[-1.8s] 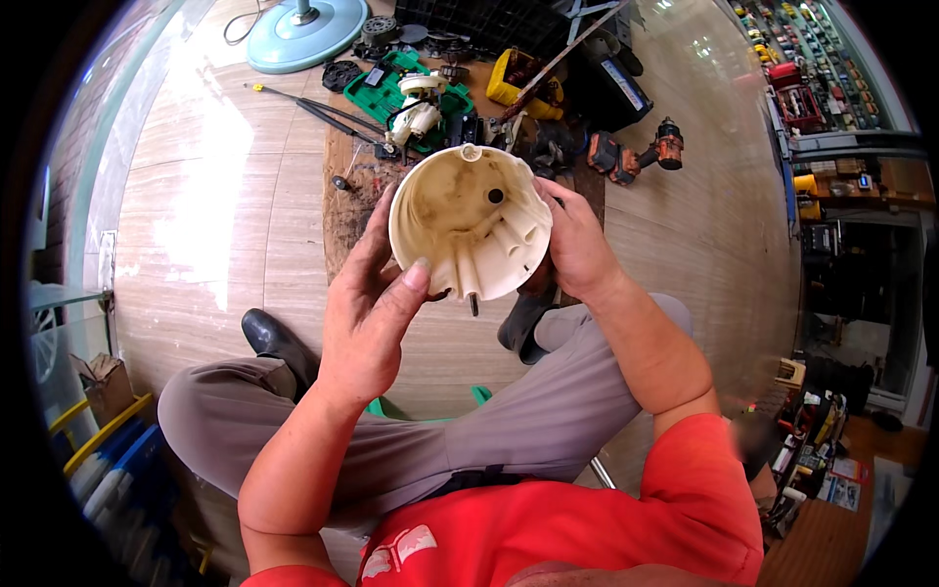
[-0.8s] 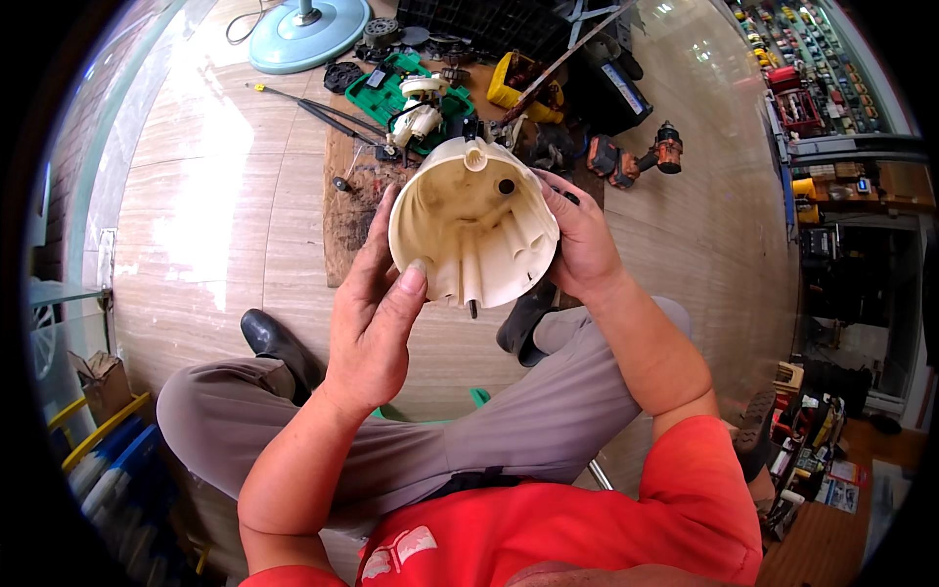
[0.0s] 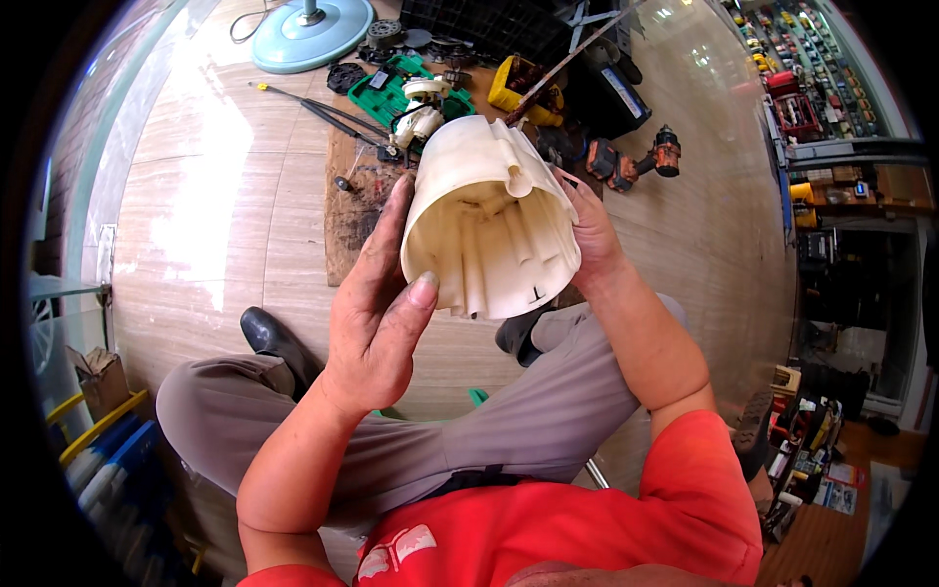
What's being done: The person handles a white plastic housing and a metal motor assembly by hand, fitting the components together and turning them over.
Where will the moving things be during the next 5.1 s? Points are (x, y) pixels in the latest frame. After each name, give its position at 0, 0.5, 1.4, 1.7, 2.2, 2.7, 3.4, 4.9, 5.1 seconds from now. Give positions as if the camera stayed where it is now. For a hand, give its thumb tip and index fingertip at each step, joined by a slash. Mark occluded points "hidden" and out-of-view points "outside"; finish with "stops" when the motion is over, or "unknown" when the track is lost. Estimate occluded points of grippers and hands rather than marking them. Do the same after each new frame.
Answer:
white plastic cup-shaped housing: (489, 220) (442, 204) (441, 205) (405, 173) (434, 203) (432, 218) (422, 227) (423, 279) (449, 282)
cylindrical metal motor with black end: hidden (528, 244) (540, 238) (535, 236) (538, 214) (527, 245) (522, 262) (526, 228) (520, 237)
left hand: (428, 283)/(402, 186) (364, 240)/(347, 175) (451, 300)/(432, 242) (385, 254)/(355, 221) (350, 202)/(409, 185) (347, 204)/(419, 187) (352, 201)/(423, 184) (457, 325)/(339, 292) (471, 327)/(380, 320)
right hand: (552, 163)/(512, 165) (537, 172)/(505, 165) (537, 182)/(497, 165) (527, 196)/(505, 169) (494, 229)/(497, 161) (487, 259)/(498, 179) (473, 282)/(490, 194) (493, 236)/(513, 158) (491, 246)/(500, 169)

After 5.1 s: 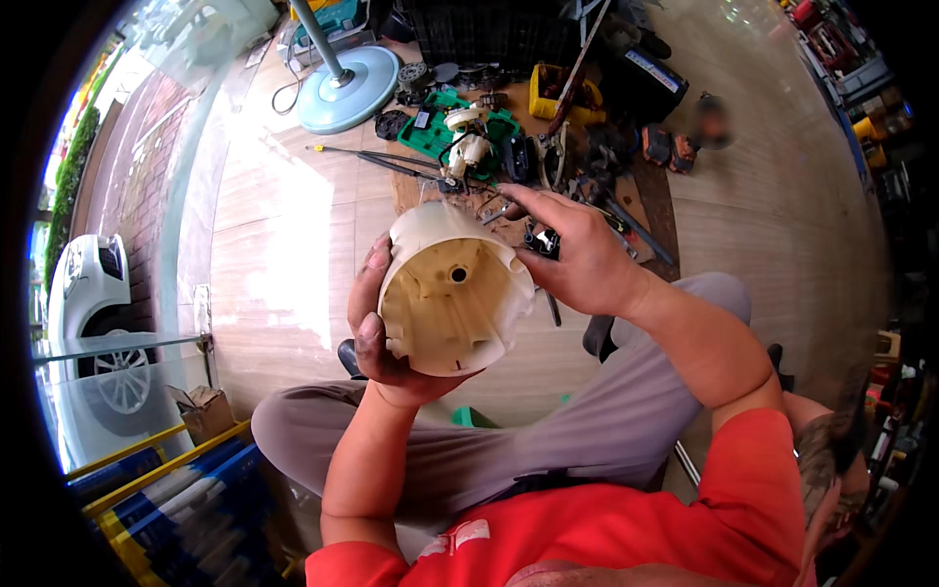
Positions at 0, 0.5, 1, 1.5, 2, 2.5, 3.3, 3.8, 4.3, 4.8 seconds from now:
white plastic cup-shaped housing: (453, 291) (380, 278) (263, 317) hidden hidden hidden hidden (182, 361) (273, 410) (332, 323)
cylindrical metal motor with black end: (541, 241) (537, 272) (545, 270) (531, 270) (469, 269) (477, 276) (481, 280) stops
left hand: (501, 328)/(373, 321) (435, 303)/(271, 295) (365, 330)/(205, 368) unknown
right hand: (519, 254)/(506, 184) (512, 283)/(486, 213) (520, 281)/(493, 214) (498, 287)/(475, 217) (440, 292)/(412, 224) (453, 300)/(427, 231) (455, 304)/(432, 236) (452, 307)/(426, 240) (453, 303)/(428, 241) (456, 303)/(433, 228)

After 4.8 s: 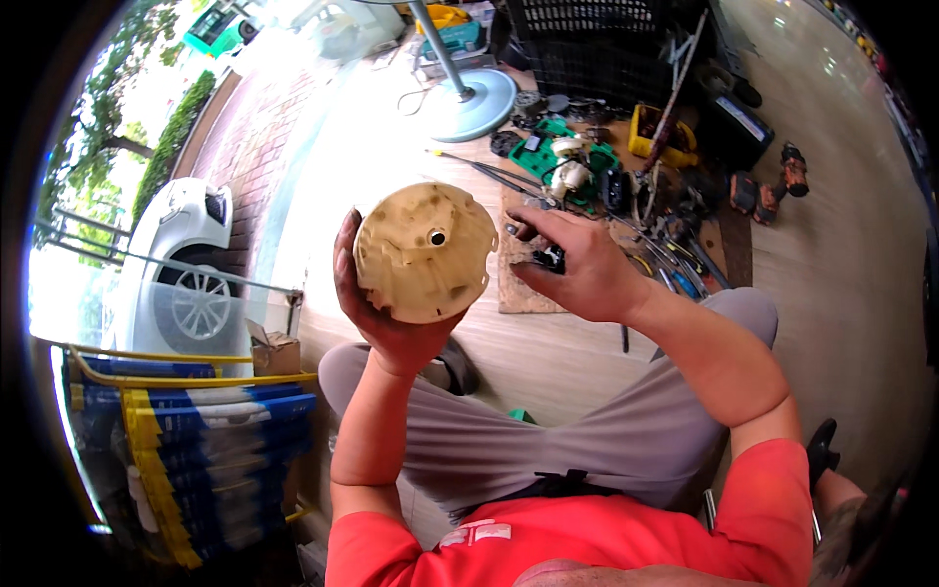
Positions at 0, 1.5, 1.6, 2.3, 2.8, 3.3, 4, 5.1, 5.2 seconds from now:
white plastic cup-shaped housing: (424, 251) (513, 270) (514, 269) (517, 271) (458, 254) (238, 205) (428, 193) (531, 252) (528, 253)
cylindrical metal motor with black end: (547, 258) (570, 276) (571, 277) (575, 281) (555, 277) (530, 277) (620, 188) (715, 222) (711, 222)
left hand: (475, 284)/(341, 247) (536, 310)/(458, 232) (537, 309)/(460, 232) (541, 312)/(462, 232) (496, 284)/(410, 254) (326, 221)/(128, 285) (453, 191)/(385, 182) (548, 267)/(515, 236) (542, 269)/(510, 237)
right hand: (523, 272)/(515, 210) (554, 291)/(545, 221) (555, 292)/(548, 223) (558, 294)/(553, 221) (540, 291)/(529, 215) (515, 297)/(499, 217) (588, 196)/(613, 132) (676, 218)/(702, 166) (672, 220)/(698, 165)

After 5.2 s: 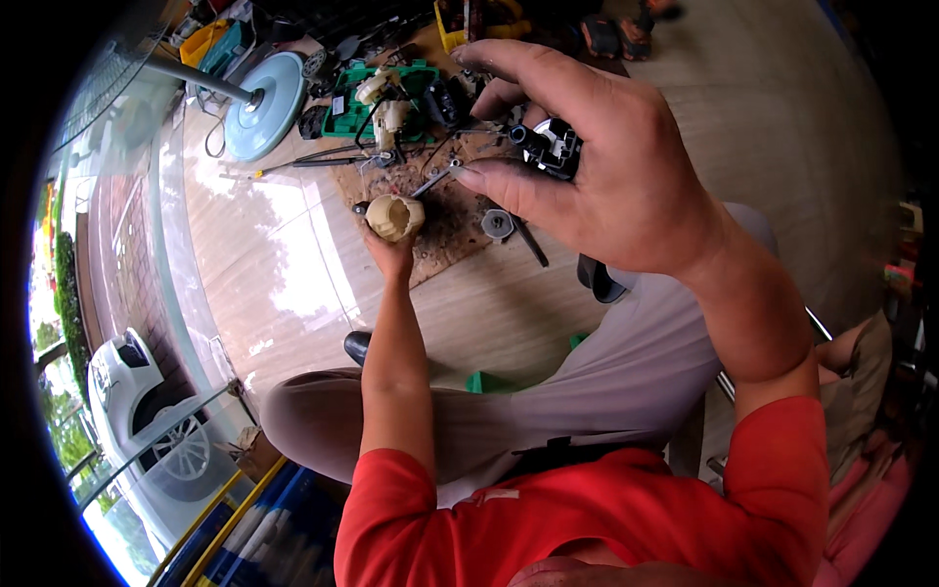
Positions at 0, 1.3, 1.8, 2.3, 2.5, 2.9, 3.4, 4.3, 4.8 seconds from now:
white plastic cup-shaped housing: (393, 219) (374, 228) stops
cylindrical metal motor with black end: (547, 148) (446, 267) (436, 267) (458, 276) (457, 277) (459, 276) (460, 277) (471, 283) (476, 281)
left hand: (414, 229)/(365, 217) (459, 292)/(438, 266) (439, 294)/(407, 265) (463, 309)/(420, 278) (464, 313)/(424, 276) (451, 311)/(428, 276) (433, 304)/(433, 279) (432, 313)/(436, 283) (440, 314)/(441, 281)
right hand: (475, 179)/(476, 60) (436, 222)/(441, 233) (439, 224)/(449, 243) (455, 209)/(461, 248) (455, 207)/(465, 249) (456, 207)/(465, 245) (455, 213)/(466, 251) (459, 214)/(466, 249) (464, 216)/(468, 253)

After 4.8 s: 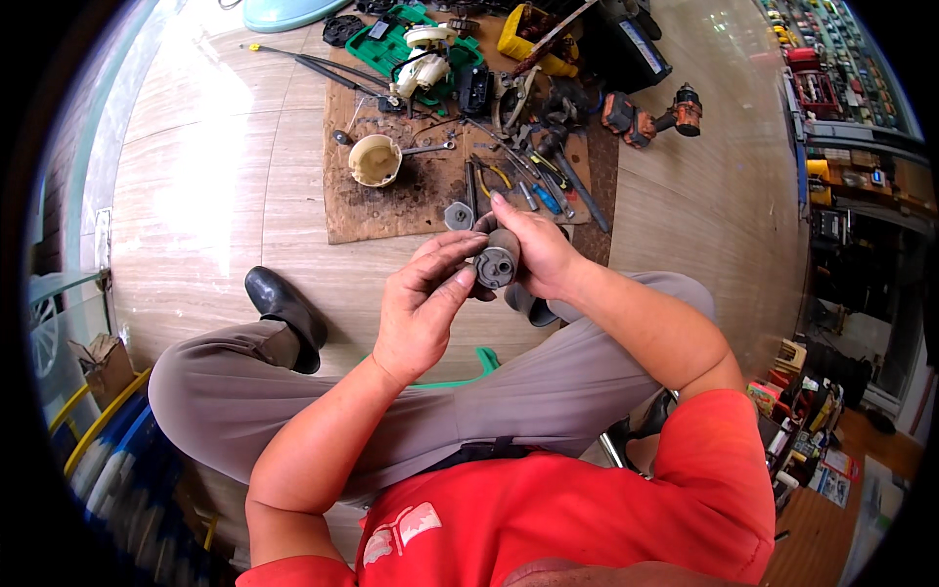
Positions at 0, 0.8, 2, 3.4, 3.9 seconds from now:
cylindrical metal motor with black end: (497, 260) (493, 257) (493, 259) (464, 228) (457, 230)
left hand: (469, 276)/(484, 245) (475, 283)/(482, 241) (466, 279)/(477, 243) (449, 244)/(424, 212) (446, 248)/(428, 216)
right hand: (499, 197)/(479, 231) (498, 197)/(479, 232) (499, 197)/(479, 231) (523, 182)/(488, 207) (479, 245)/(478, 208)

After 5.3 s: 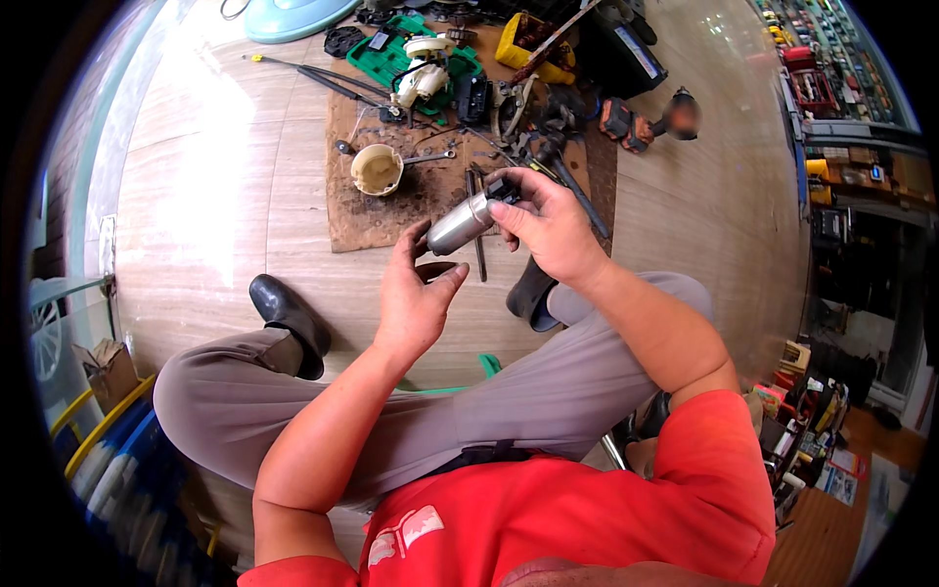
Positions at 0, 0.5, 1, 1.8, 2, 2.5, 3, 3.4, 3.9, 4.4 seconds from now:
cylindrical metal motor with black end: (469, 219) (466, 220) (468, 225) (463, 228) (469, 223) (473, 223) (467, 225) (465, 232) (460, 237) (459, 239)
left hand: (462, 266)/(429, 224) (454, 260)/(435, 236) (454, 262)/(440, 240) (416, 244)/(431, 239) (416, 244)/(433, 238) (421, 246)/(434, 235) (436, 247)/(437, 236) (459, 257)/(443, 240) (442, 246)/(443, 249) (449, 248)/(441, 234)
right hand: (491, 208)/(488, 183) (498, 195)/(484, 175) (497, 196)/(485, 186) (501, 191)/(486, 190) (512, 179)/(493, 185) (514, 176)/(500, 191) (501, 190)/(487, 186) (491, 208)/(486, 188) (486, 219)/(475, 199) (486, 244)/(474, 203)

